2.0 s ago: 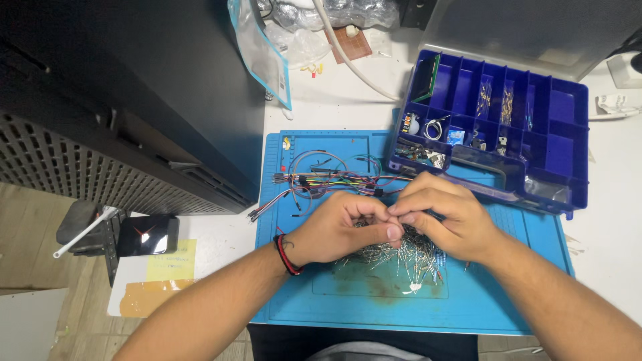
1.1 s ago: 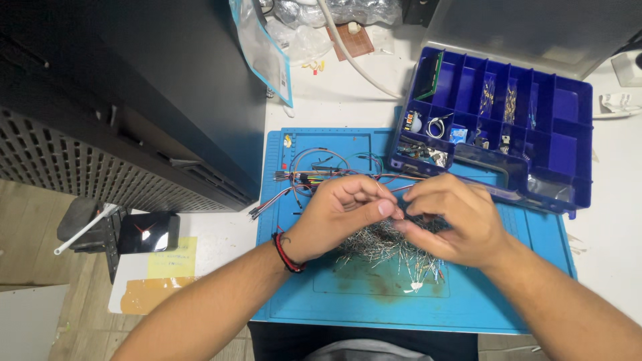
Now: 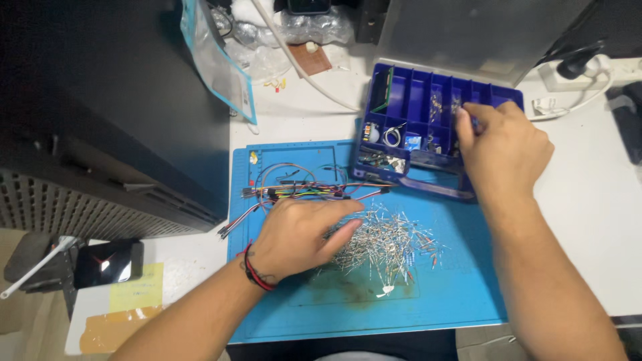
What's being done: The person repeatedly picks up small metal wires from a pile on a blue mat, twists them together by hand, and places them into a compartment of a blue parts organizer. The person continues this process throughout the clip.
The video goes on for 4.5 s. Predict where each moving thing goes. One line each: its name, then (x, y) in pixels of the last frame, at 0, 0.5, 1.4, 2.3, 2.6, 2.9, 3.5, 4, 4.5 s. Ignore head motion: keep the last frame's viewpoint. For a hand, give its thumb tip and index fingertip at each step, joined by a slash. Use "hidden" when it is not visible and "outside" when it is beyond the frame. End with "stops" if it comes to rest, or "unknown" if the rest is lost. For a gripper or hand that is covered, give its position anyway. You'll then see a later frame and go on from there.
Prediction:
thin purple-red wire: hidden hidden hidden hidden hidden hidden hidden (350, 200) (379, 217)
left hand: (355, 224)/(359, 208) (343, 241)/(332, 234) (301, 191)/(303, 177) (330, 196)/(333, 188) (324, 203)/(342, 188) (331, 207)/(340, 186) (322, 194)/(330, 175) (339, 198)/(338, 192) (369, 239)/(378, 232)
right hand: (462, 111)/(470, 105) (399, 169)/(403, 172) (366, 199)/(353, 183) (371, 192)/(368, 188) (370, 192)/(365, 189) (370, 191)/(365, 188) (370, 193)/(373, 194) (361, 212)/(387, 190) (372, 191)/(367, 197)

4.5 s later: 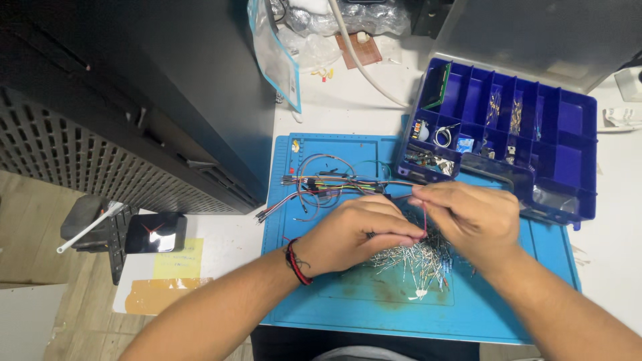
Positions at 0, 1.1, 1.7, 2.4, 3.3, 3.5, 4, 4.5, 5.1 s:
thin purple-red wire: (424, 220) (402, 199) (400, 206) (407, 210) (416, 185) (456, 135) (444, 133) stops
left hand: (412, 242)/(424, 235) (393, 205)/(390, 190) (391, 207)/(394, 203) (399, 218)/(402, 202) (399, 205)/(403, 181) (386, 193)/(394, 182) (342, 165)/(349, 151) (328, 147)/(340, 143) (351, 175)/(347, 176)
right hand: (418, 192)/(412, 197) (412, 212)/(409, 206) (400, 212)/(406, 216) (417, 210)/(411, 203) (428, 184)/(433, 183) (467, 134)/(471, 137) (455, 136)/(449, 124) (440, 150)/(448, 118) (387, 214)/(381, 209)

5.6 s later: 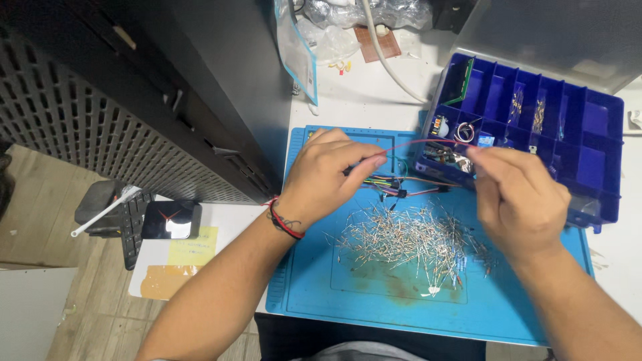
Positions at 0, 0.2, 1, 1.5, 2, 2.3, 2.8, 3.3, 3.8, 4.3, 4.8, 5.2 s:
red insulated wire: (426, 141) (442, 141) (424, 209) (450, 202) (434, 192) (442, 196) (442, 203) (441, 208) (441, 198) (436, 203) (438, 197) (477, 157)
left hand: (380, 161)/(383, 157) (395, 183)/(409, 176) (398, 179)/(409, 172) (421, 223)/(435, 227) (413, 197)/(428, 184) (413, 208)/(436, 200) (414, 214)/(426, 199) (414, 207)/(422, 202) (415, 201)/(417, 198) (412, 200)/(414, 195) (408, 199)/(413, 195) (402, 187)/(410, 183)
right hand: (484, 158)/(473, 152) (511, 162)/(486, 150) (435, 238)/(428, 231) (460, 179)/(453, 175) (430, 214)/(425, 208) (429, 200)/(428, 192) (427, 201)/(427, 200) (435, 201)/(433, 201) (438, 191)/(429, 180) (418, 221)/(422, 192) (434, 198)/(425, 198) (472, 155)/(471, 151)

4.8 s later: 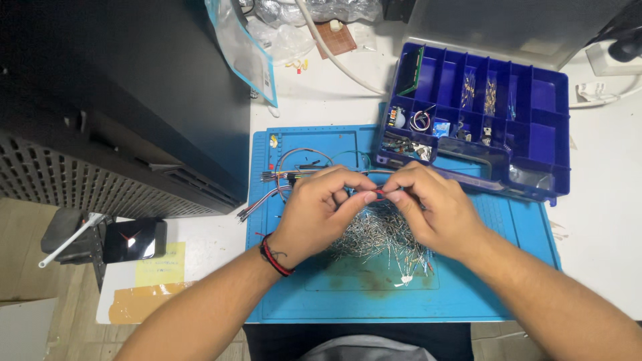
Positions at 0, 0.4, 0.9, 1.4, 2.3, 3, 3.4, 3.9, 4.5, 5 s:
red insulated wire: (379, 192) (413, 148) (413, 122) (415, 122) (417, 118) (416, 125) stops
left hand: (367, 194)/(372, 189) (360, 182)/(367, 177) (356, 182)/(365, 177) (353, 180)/(360, 174) (347, 170)/(351, 161) (210, 342)/outside (170, 352)/outside (242, 311)/(225, 334) (338, 178)/(345, 176) (344, 195)/(341, 181)
right hand: (394, 189)/(385, 190) (426, 143)/(424, 140) (432, 118)/(425, 114) (429, 135)/(426, 90) (398, 155)/(419, 128) (467, 149)/(482, 145) (612, 243)/(588, 254) (540, 277)/(563, 312) (375, 217)/(384, 214) (374, 207)/(373, 205)

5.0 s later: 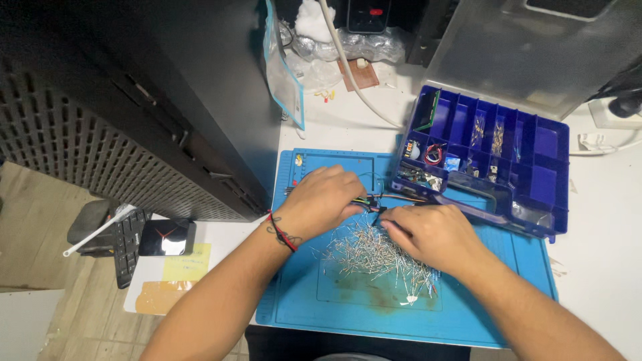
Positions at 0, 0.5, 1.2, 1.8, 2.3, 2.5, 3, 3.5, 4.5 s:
tiny metal wire clipping: hidden hidden hidden (373, 229) (419, 201) (433, 200) (490, 203) hidden hidden
left hand: (360, 210)/(358, 198) (363, 200)/(361, 196) (341, 186)/(362, 180) (359, 195)/(353, 192) (376, 251)/(370, 240) (377, 250)/(352, 243) (397, 290)/(414, 264) (404, 319)/(430, 277) (412, 286)/(393, 262)
right hand: (387, 224)/(387, 222) (371, 247)/(369, 227) (358, 269)/(348, 248) (375, 233)/(380, 231) (425, 204)/(424, 198) (446, 204)/(442, 204) (502, 204)/(499, 205) (439, 309)/(449, 279) (443, 302)/(446, 268)

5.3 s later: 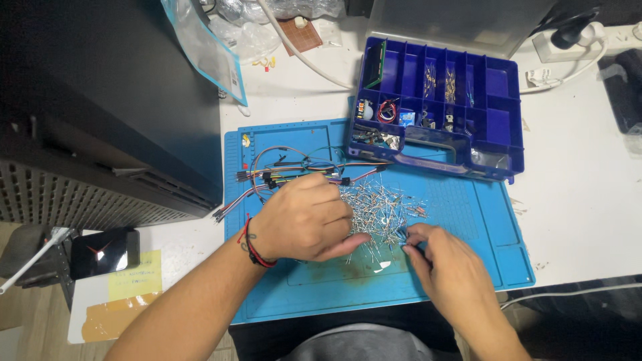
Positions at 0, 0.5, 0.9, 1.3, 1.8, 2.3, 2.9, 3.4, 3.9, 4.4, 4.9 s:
small blue component with leads: (404, 236) (424, 243) (518, 78) (494, 75) stops
thin metal wire lead: hidden hidden hidden hidden hidden hidden (361, 198) (368, 185) (363, 183) (364, 190) (367, 192)
left hand: (372, 238)/(331, 231) (371, 233)/(329, 230) (371, 232)/(331, 229) (372, 228)/(335, 223) (304, 154)/(303, 172) (340, 183)/(341, 178) (361, 213)/(358, 191) (373, 199)/(367, 190) (356, 187)/(365, 181) (358, 187)/(366, 181) (361, 192)/(369, 188)
right hand: (407, 254)/(415, 235) (434, 257)/(444, 239) (524, 88)/(547, 68) (524, 71)/(571, 12) (349, 208)/(349, 202) (369, 225)/(372, 211) (366, 197)/(364, 198) (375, 182)/(379, 171) (361, 189)/(363, 183) (363, 193)/(365, 194) (366, 190)/(369, 194)

